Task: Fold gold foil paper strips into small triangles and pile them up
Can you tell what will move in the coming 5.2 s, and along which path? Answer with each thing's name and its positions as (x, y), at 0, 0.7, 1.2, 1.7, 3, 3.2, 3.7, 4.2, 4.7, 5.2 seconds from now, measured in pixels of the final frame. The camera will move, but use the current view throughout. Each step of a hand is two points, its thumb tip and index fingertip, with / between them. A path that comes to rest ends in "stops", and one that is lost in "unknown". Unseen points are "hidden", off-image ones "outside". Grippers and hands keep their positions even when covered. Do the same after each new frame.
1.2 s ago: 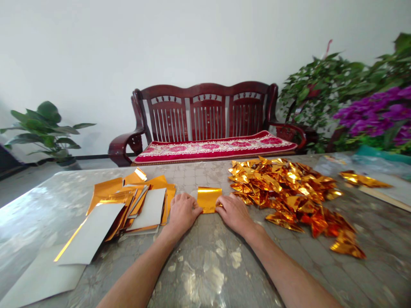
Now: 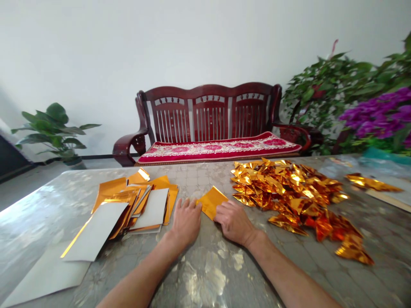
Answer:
gold foil paper sheet with white backing: (213, 204) (217, 221) (219, 228) (220, 229) (210, 198) stops
left hand: (198, 212)/(202, 206) (213, 229)/(218, 212) (206, 220)/(203, 212) (206, 222)/(202, 218) (201, 206)/(203, 210) (203, 207)/(204, 208) (203, 209)/(202, 211) (202, 209)/(202, 212) (204, 204)/(202, 208) (202, 200)/(205, 203)
right hand: (217, 218)/(218, 224) (223, 207)/(213, 203) (219, 209)/(211, 208) (216, 209)/(212, 205) (216, 208)/(217, 210) (214, 211)/(213, 206) (218, 207)/(218, 210) (220, 207)/(218, 210) (216, 205)/(219, 209) (217, 202)/(218, 207)

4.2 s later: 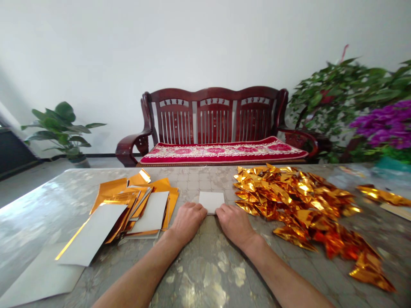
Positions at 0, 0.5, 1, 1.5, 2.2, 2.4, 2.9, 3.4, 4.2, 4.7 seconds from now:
gold foil paper sheet with white backing: (211, 203) (211, 203) (210, 204) (210, 204) (210, 204) (210, 204) (210, 205) (209, 204) (212, 206) (213, 212)
left hand: (203, 216)/(202, 219) (205, 210)/(203, 215) (203, 206)/(206, 209) (201, 205)/(202, 210) (201, 207)/(201, 207) (201, 207)/(201, 207) (201, 207)/(201, 204) (207, 220)/(212, 216) (205, 220)/(208, 216) (202, 212)/(210, 198)
right hand: (221, 214)/(220, 217) (218, 212)/(221, 217) (218, 209)/(219, 214) (219, 208)/(219, 211) (218, 208)/(220, 209) (218, 207)/(220, 209) (219, 206)/(220, 206) (216, 209)/(215, 212) (225, 219)/(223, 224) (220, 210)/(213, 212)

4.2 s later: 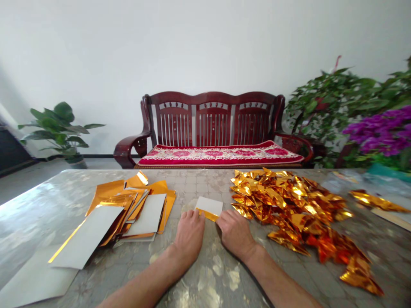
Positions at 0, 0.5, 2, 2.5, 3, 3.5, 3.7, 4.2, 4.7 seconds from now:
gold foil paper sheet with white backing: (209, 209) (209, 215) (205, 215) (207, 213) (208, 220) (210, 216) (210, 213) stops
left hand: (201, 223)/(204, 219) (199, 215)/(207, 201) (196, 221)/(205, 225) (207, 226)/(211, 222) (203, 233)/(208, 221) (205, 217)/(206, 221) (205, 217)/(204, 223) (199, 212)/(199, 213) (197, 211)/(197, 214)
right hand: (220, 222)/(219, 228) (216, 213)/(209, 215) (216, 218)/(210, 218) (218, 217)/(213, 220) (219, 227)/(215, 223) (222, 226)/(214, 215) (223, 220)/(218, 217) (219, 210)/(219, 216) (219, 209)/(218, 213)

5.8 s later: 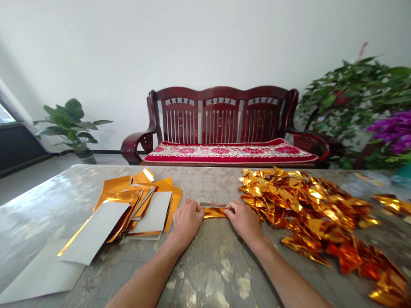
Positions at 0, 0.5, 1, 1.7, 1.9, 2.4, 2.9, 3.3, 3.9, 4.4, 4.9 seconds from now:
left hand: (201, 208)/(199, 214) (201, 207)/(198, 213) (200, 206)/(198, 210) (206, 211)/(212, 213) (209, 218)/(216, 216) (223, 239)/(216, 214) (217, 233)/(210, 213) (217, 232)/(211, 218) (222, 236)/(218, 213) (222, 235)/(219, 212) (213, 231)/(211, 212)
right hand: (226, 209)/(226, 213) (228, 209)/(228, 213) (227, 209)/(228, 213) (227, 209)/(228, 213) (227, 209)/(228, 213) (228, 209)/(228, 213) (228, 209)/(228, 213) (227, 208)/(228, 213) (234, 207)/(232, 209) (229, 212)/(224, 213) (228, 214)/(225, 217)

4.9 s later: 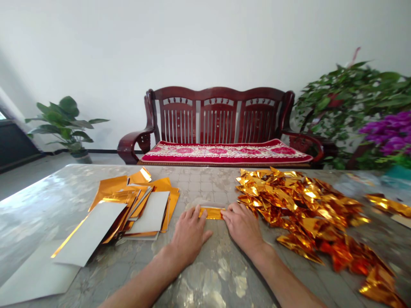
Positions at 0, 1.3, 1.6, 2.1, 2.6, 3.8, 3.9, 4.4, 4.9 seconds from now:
left hand: (210, 231)/(208, 212) (189, 196)/(190, 203) (184, 195)/(186, 191) (200, 221)/(205, 222) (195, 224)/(203, 221) (196, 217)/(194, 223) (196, 217)/(194, 224) (195, 217)/(193, 223) (195, 217)/(192, 218)
right hand: (225, 214)/(222, 216) (224, 220)/(218, 225) (224, 220)/(218, 224) (221, 221)/(220, 224) (225, 223)/(220, 224) (222, 214)/(225, 219) stops

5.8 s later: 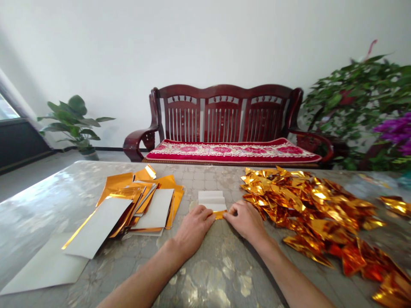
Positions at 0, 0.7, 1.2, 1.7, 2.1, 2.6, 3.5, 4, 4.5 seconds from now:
gold foil paper sheet with white backing: (213, 204) (212, 205) (212, 204) (206, 209) (203, 216) (208, 242) (216, 209) stops
left hand: (213, 226)/(219, 219) (207, 230)/(216, 221) (206, 230)/(214, 222) (205, 234)/(210, 231) (213, 237)/(218, 241) (205, 222)/(208, 215) (207, 214)/(211, 215) (208, 219)/(208, 222) (206, 214)/(201, 222)
right hand: (226, 212)/(231, 218) (231, 212)/(232, 218) (227, 215)/(221, 218) (238, 214)/(231, 213) (222, 217)/(223, 213) (217, 222)/(214, 222) (224, 215)/(220, 216) (222, 221)/(224, 225) (222, 217)/(223, 220)

